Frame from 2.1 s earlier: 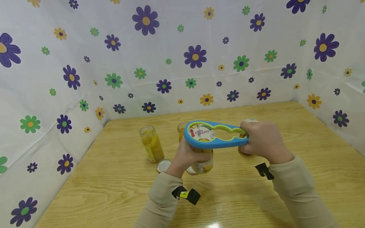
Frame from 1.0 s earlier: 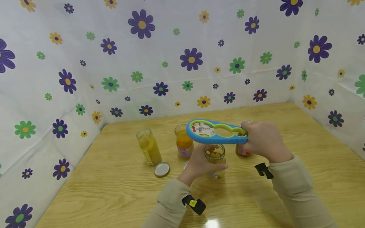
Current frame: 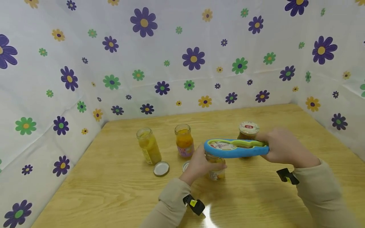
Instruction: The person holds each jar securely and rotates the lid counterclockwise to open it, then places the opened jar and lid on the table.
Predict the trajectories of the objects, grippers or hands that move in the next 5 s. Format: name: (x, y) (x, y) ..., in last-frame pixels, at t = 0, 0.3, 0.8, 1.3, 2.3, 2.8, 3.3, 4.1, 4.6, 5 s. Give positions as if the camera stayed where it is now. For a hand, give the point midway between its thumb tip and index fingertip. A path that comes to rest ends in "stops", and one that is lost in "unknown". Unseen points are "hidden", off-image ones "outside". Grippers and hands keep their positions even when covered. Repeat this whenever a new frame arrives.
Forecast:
blue and green jar opener: (236, 148) (241, 163) (238, 169) (238, 171) (240, 163) (240, 164) (240, 169) (262, 107) (271, 103) (271, 103)
glass jar of pale yellow fruit: (216, 164) (215, 153) (218, 146) (219, 140) stops
white lid with red lettering: (221, 146) (227, 162) hidden hidden (224, 159) (224, 159) (224, 164) (230, 165) stops
dark fruit jar with pink label: (247, 138) (247, 138) (247, 138) (247, 138) (247, 138) (247, 138) (247, 138) (247, 138) (255, 139) (252, 140)
left hand: (213, 150) (210, 147) (212, 138) (212, 132) unknown
right hand: (252, 147) (257, 158) (254, 163) (253, 166) (242, 163) (243, 165) (243, 167) (256, 121) (268, 123) (268, 117)

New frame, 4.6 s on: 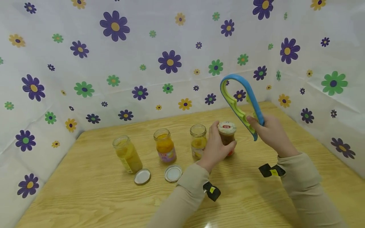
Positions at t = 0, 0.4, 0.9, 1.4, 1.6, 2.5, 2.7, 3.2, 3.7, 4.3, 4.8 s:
blue and green jar opener: (243, 103) (244, 103) (240, 104) (231, 109) (229, 112) (216, 128) (213, 130) (213, 131) (213, 132) (220, 135) (225, 137)
dark fruit jar with pink label: (228, 140) (227, 141) (228, 154) (230, 161) (231, 163) (200, 150) (199, 151) (199, 152) (200, 153) (207, 159) (212, 160)
white patterned lid with red logo: (227, 127) (226, 128) (229, 141) (230, 147) (232, 149) (199, 128) (198, 128) (198, 128) (199, 128) (206, 133) (211, 136)
left hand: (218, 128) (219, 129) (225, 144) (228, 152) (230, 154) (198, 131) (199, 130) (199, 131) (200, 132) (205, 136) (210, 142)
right hand: (242, 123) (241, 117) (237, 120) (234, 120) (235, 122) (230, 130) (229, 131) (230, 133) (236, 136) (241, 132) (245, 131)

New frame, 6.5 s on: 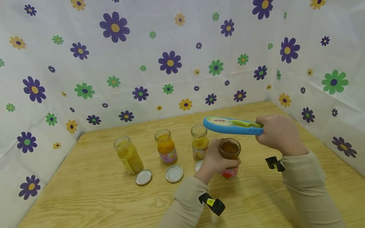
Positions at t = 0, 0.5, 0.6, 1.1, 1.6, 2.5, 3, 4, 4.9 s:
blue and green jar opener: (234, 126) (234, 126) (235, 126) (237, 125) (249, 131) (259, 162) (258, 163) (257, 163) (278, 143)
dark fruit jar with pink label: (229, 158) (236, 166) (236, 166) (236, 163) (233, 149) (234, 138) stops
white patterned lid with red logo: (219, 121) (220, 121) (220, 121) (223, 120) (231, 136) (245, 165) (243, 163) (238, 161) (238, 161)
left hand: (228, 150) (234, 157) (234, 157) (230, 152) (227, 140) (225, 132) (223, 129) (200, 149) (183, 155)
right hand: (251, 131) (251, 131) (252, 131) (253, 131) (261, 136) (272, 159) unknown

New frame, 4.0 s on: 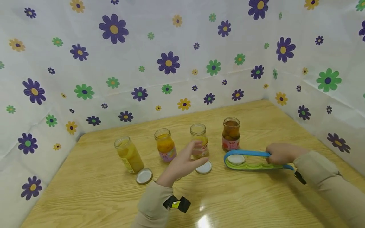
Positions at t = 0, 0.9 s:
blue and green jar opener: (254, 160) (275, 141)
left hand: (199, 147) (182, 154)
right hand: (257, 158) (279, 145)

